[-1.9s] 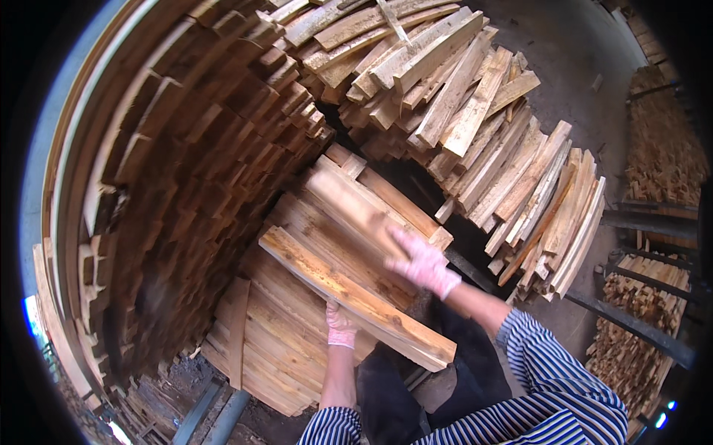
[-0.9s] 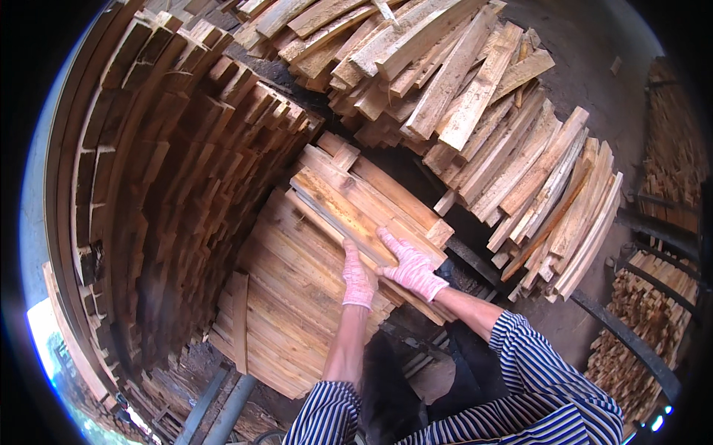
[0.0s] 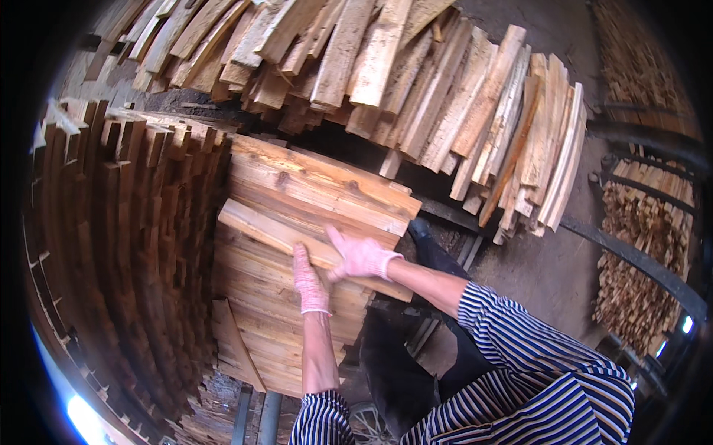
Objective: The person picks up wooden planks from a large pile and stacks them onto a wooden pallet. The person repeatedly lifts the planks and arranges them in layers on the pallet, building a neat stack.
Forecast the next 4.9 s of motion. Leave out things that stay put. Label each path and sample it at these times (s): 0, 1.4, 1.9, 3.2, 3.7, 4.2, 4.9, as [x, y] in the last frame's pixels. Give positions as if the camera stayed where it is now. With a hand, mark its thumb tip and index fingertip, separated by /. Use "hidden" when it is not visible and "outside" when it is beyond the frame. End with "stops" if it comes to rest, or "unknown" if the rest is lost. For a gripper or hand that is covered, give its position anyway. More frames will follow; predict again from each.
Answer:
small bunch of wooden planks: hidden [450, 89] [490, 145] [134, 379] [260, 386] [289, 391] [312, 373]
wooden plank: hidden hidden hidden hidden [307, 354] [303, 287] [361, 267]
left hand: [296, 244]/[309, 240] [442, 155]/[432, 126] [374, 78]/[339, 58] [206, 371]/[187, 323] [267, 357]/[255, 331] [318, 386]/[285, 379] [328, 371]/[304, 362]
right hand: [332, 277]/[331, 227] [451, 124]/[434, 113] [463, 189]/[446, 191] [290, 430]/[263, 356] [293, 354]/[265, 326] [332, 318]/[304, 269] [352, 278]/[344, 276]

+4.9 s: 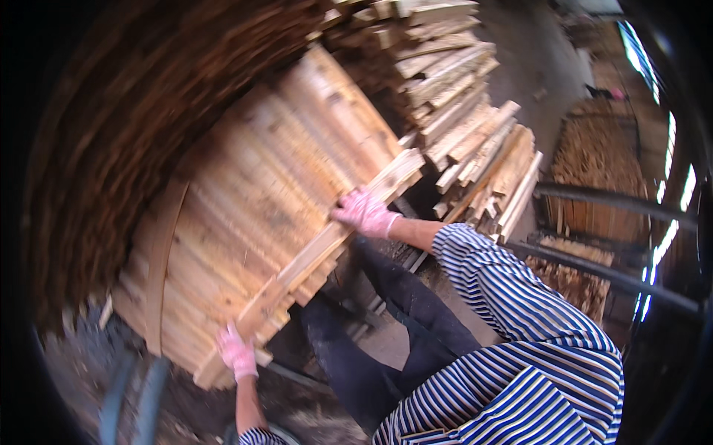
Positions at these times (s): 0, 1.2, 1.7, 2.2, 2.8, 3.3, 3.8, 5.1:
rough wooden plank: hidden [439, 73] [482, 114] [469, 163] hidden hidden hidden hidden
rough wooden planks: hidden [470, 75] [530, 139] [508, 145] [270, 173] [275, 140] [248, 156] [214, 165]
brown wooden plank: [163, 267] [163, 267] [163, 267] [163, 267] [163, 267] [158, 260] [153, 276] [128, 288]
left hand: [253, 341]/[228, 319] [410, 101]/[395, 92] [486, 168]/[466, 149] [466, 132]/[465, 146] [227, 216]/[226, 223] [160, 288]/[145, 264] [159, 295]/[143, 272] [143, 389]/[144, 341]
right hand: [346, 219]/[338, 216] [436, 90]/[436, 97] [492, 186]/[490, 186] [503, 257]/[501, 217] [334, 199]/[316, 157] [294, 137]/[267, 128] [267, 193]/[239, 164] [218, 291]/[193, 243]

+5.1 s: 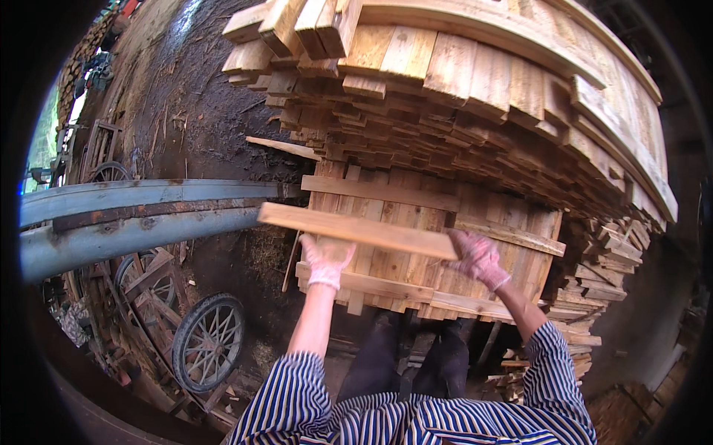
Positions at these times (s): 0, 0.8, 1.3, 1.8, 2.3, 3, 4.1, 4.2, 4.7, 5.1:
rough wooden planks: [509, 235] [512, 238] [510, 237] [526, 243] stops
wooden plank: [359, 230] [397, 194] [402, 187] [407, 192] stops
bundle of wooden planks: hidden hidden hidden [555, 369] [560, 369] [569, 389] [577, 394] [576, 391] [578, 385] [555, 365]
left hand: [296, 231]/[333, 216] [370, 198]/[372, 177] [371, 190]/[377, 167] [480, 304]/[488, 280] [534, 344]/[529, 337] [543, 374]/[532, 360] [547, 373]/[535, 372] [544, 376]/[536, 379] [546, 414]/[537, 392] [534, 351]/[528, 353]
right hand: [442, 271]/[453, 238] [509, 238]/[511, 224] [497, 227]/[495, 222] [503, 350]/[506, 361] [508, 355]/[503, 356] [542, 383]/[526, 392] [538, 399]/[529, 391] [542, 398]/[533, 394] [559, 421]/[556, 396] [553, 353]/[533, 348]

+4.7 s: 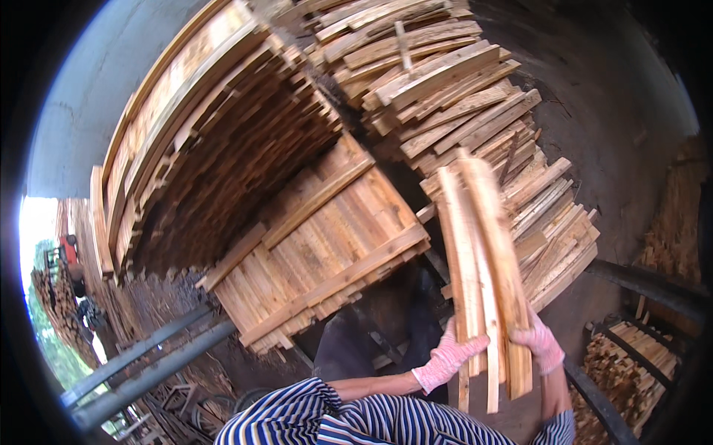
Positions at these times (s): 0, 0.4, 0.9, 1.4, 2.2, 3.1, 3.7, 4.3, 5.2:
bundle of wooden planks: [485, 273] [358, 294] [292, 304] [159, 113] hidden hidden hidden hidden hidden
bundle of wooden planks: hidden hidden hidden hidden hidden [524, 252] [513, 218] [513, 210] [466, 283]
left hand: [486, 339]/[467, 314] [349, 292]/[376, 291] [343, 346]/[346, 321] [106, 124]/[125, 110] [340, 270]/[335, 243] [497, 261]/[498, 250] [496, 242]/[473, 238] [510, 236]/[486, 223] [494, 340]/[458, 314]
right hand: [513, 339]/[512, 294] [363, 279]/[383, 281] [349, 346]/[339, 281] [103, 126]/[136, 80] [478, 317]/[509, 320] [500, 272]/[516, 270] [509, 240]/[522, 251] [504, 241]/[512, 251] [500, 320]/[492, 302]

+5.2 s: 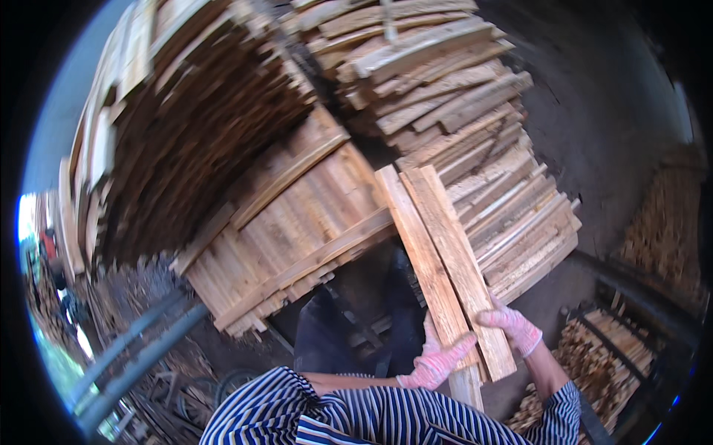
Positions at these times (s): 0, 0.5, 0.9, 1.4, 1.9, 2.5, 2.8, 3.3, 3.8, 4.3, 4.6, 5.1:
bundle of wooden planks: [446, 273] [333, 262] [232, 289] [77, 157] stops
bundle of wooden planks: hidden hidden hidden hidden [532, 257] [532, 257] [535, 245] [537, 251] [524, 250] [522, 262] [489, 292] [349, 293]
left hand: [474, 336]/[436, 305] [284, 237]/[310, 236] [269, 347]/[247, 313] [50, 187]/[63, 172] [79, 166]/[74, 153] [456, 277]/[453, 267] [503, 272]/[490, 259] [508, 279]/[495, 269] [498, 265]/[483, 247] [503, 285]/[495, 275] [485, 314]/[482, 308] [309, 285]/[353, 281]
right hand: [482, 317]/[472, 292] [301, 234]/[309, 242] [255, 351]/[244, 273] [41, 207]/[56, 149] [204, 293]/[203, 264] [520, 281]/[532, 294] [524, 270]/[521, 281] [517, 275]/[520, 274] [509, 281]/[501, 274] [494, 294]/[488, 287] [488, 337]/[483, 320] [346, 282]/[365, 287]

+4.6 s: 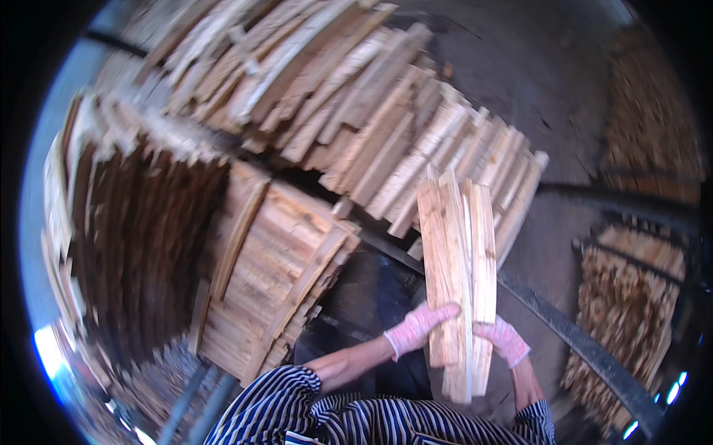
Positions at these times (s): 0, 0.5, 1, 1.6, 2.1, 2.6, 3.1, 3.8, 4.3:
bundle of wooden planks: [458, 284] [293, 343] [286, 342] [70, 329] [53, 248] [55, 213] [61, 207] stops
bunch of pale wooden planks: [85, 359] [85, 359] [85, 359] [85, 359] [85, 359] [85, 359] [85, 359] [85, 359] [98, 329]
left hand: [458, 311]/[462, 299] [256, 348]/[300, 328] [278, 366]/[296, 347] [72, 374]/[69, 329] unknown
right hand: [474, 330]/[468, 310] [275, 341]/[310, 332] [278, 349]/[282, 320] unknown

